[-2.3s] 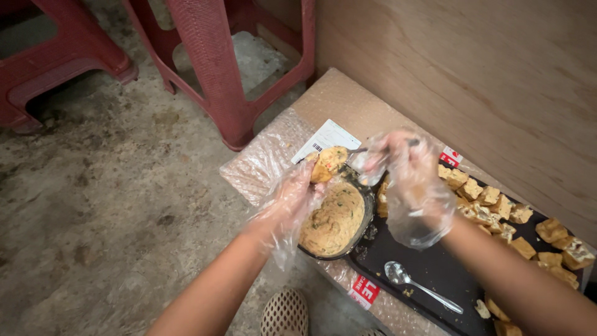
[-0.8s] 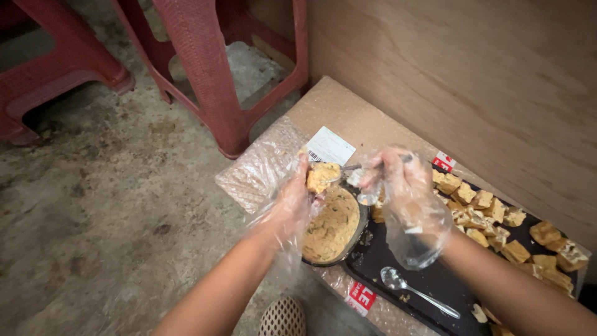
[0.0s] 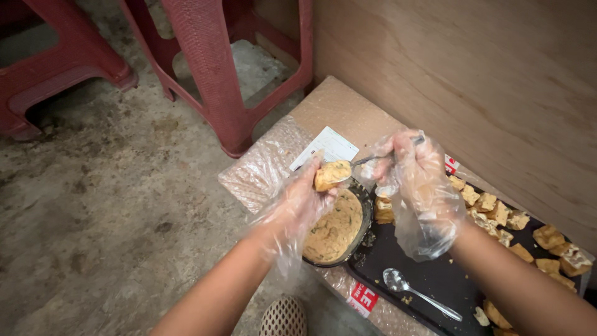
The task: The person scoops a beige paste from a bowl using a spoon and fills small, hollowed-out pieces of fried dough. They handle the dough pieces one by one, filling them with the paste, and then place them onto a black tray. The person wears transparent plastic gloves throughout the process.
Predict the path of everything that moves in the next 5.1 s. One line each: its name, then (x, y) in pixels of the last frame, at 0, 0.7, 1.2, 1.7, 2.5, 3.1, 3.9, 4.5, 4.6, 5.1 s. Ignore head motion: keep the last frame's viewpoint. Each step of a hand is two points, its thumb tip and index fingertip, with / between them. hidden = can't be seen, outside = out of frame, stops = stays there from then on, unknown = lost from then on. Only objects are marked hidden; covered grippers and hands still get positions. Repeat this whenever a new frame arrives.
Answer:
metal spoon: (366, 160) (380, 151) (356, 153) (354, 155) (342, 190) (332, 204) (375, 154) (337, 175) (341, 177) (380, 160)
fried dough piece: (329, 176) (316, 173) (326, 174) (324, 174) (285, 175) (283, 183) (328, 175) (318, 160) (317, 161) (328, 171)
left hand: (316, 158)/(330, 167) (303, 149)/(331, 166) (334, 187)/(330, 162) (340, 185)/(333, 165) (300, 179)/(287, 169) (295, 183)/(285, 177) (350, 182)/(335, 167) (332, 172)/(328, 158) (333, 166)/(330, 156) (350, 175)/(330, 157)
right hand: (397, 138)/(387, 148) (415, 130)/(399, 143) (381, 132)/(374, 136) (385, 125)/(377, 136) (349, 179)/(335, 178) (339, 192)/(335, 201) (424, 130)/(406, 145) (349, 210)/(348, 203) (352, 212)/(358, 200) (439, 163)/(418, 161)

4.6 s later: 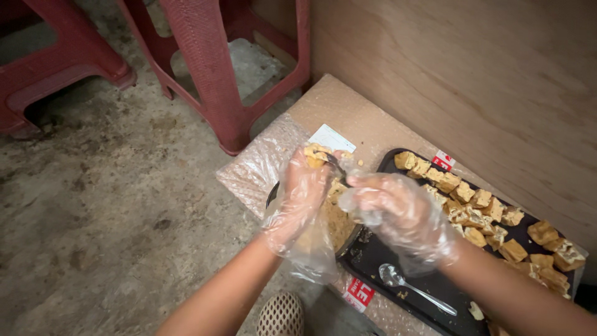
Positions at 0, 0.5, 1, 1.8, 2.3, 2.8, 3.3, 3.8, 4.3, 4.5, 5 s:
metal spoon: (340, 171) (378, 154) (376, 153) (374, 175) hidden hidden hidden (372, 174) stops
fried dough piece: (316, 157) (326, 167) (333, 171) (316, 163) (334, 178) (415, 163) (523, 226) (508, 220) (508, 218) (505, 215) (509, 222)
left hand: (331, 162)/(329, 152) (348, 171)/(328, 152) (357, 177)/(338, 158) (334, 176)/(324, 158) (304, 153)/(335, 155) (335, 146)/(369, 161) (392, 161)/(412, 180) (420, 170)/(425, 182) (418, 176)/(426, 188) (417, 180)/(423, 189) (413, 181)/(417, 188)
right hand: (350, 206)/(356, 194) (436, 157)/(415, 155) (435, 123)/(420, 139) (399, 150)/(391, 155) (339, 200)/(325, 163) (413, 171)/(403, 153) (520, 230)/(517, 218) (497, 226)/(508, 208) (500, 228)/(509, 209) (494, 224)/(507, 205) (528, 228)/(534, 205)

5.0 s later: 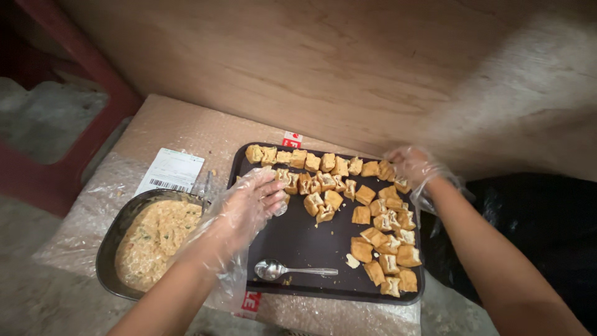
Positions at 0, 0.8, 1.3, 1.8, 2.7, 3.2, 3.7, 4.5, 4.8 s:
fried dough piece: (387, 172) (387, 172) (387, 172) (387, 172) (387, 172) (387, 172) (389, 163) (108, 232) (99, 237)
left hand: (260, 174)/(274, 177) (248, 172)/(262, 173) (239, 176)/(256, 177) (241, 176)/(255, 176) (240, 176)/(254, 176) (248, 173)/(260, 171) (235, 172)/(247, 167) (163, 232)/(157, 206) (146, 235)/(131, 215)
right hand: (383, 168)/(382, 147) (367, 178)/(370, 163) (363, 174)/(370, 159) (363, 177)/(371, 159) (368, 172)/(356, 149) (387, 165)/(381, 144) (390, 159)/(390, 154) (170, 223)/(160, 217) (161, 227)/(155, 216)

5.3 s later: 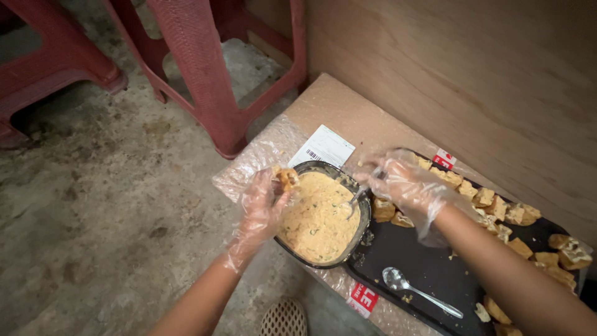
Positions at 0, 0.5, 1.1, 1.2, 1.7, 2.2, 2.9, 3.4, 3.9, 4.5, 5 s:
metal spoon: (359, 193) (357, 191) (326, 205) (328, 207) (337, 215) (350, 212) (356, 165) (349, 167) (339, 173) (356, 155) (369, 174)
fried dough piece: (286, 178) (294, 187) (291, 183) (291, 184) (290, 184) (292, 186) (299, 182) (307, 184) (327, 191) (334, 182) (311, 182)
left hand: (291, 188)/(275, 166) (294, 201)/(282, 178) (291, 197)/(281, 179) (290, 199)/(282, 178) (290, 197)/(280, 177) (291, 199)/(281, 179) (300, 195)/(289, 172) (314, 194)/(304, 176) (328, 203)/(323, 189) (327, 189)/(321, 175) (299, 175)/(312, 172)
right hand: (362, 172)/(369, 158) (366, 178)/(356, 182) (341, 197)/(335, 201) (341, 196)/(335, 203) (339, 192)/(338, 203) (363, 186)/(355, 197) (393, 147)/(384, 151) (376, 149)/(368, 153) (342, 149)/(337, 157) (375, 109)/(365, 117) (382, 142)/(374, 157)

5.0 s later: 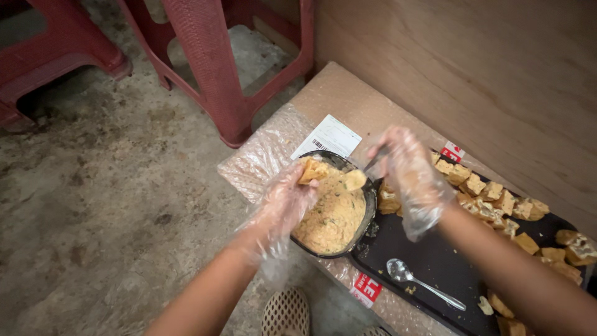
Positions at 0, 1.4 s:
metal spoon: (372, 163) (343, 200)
fried dough piece: (313, 171) (290, 168)
left hand: (301, 164)/(314, 161) (282, 164)/(293, 160)
right hand: (386, 130)/(378, 146) (349, 169)/(344, 177)

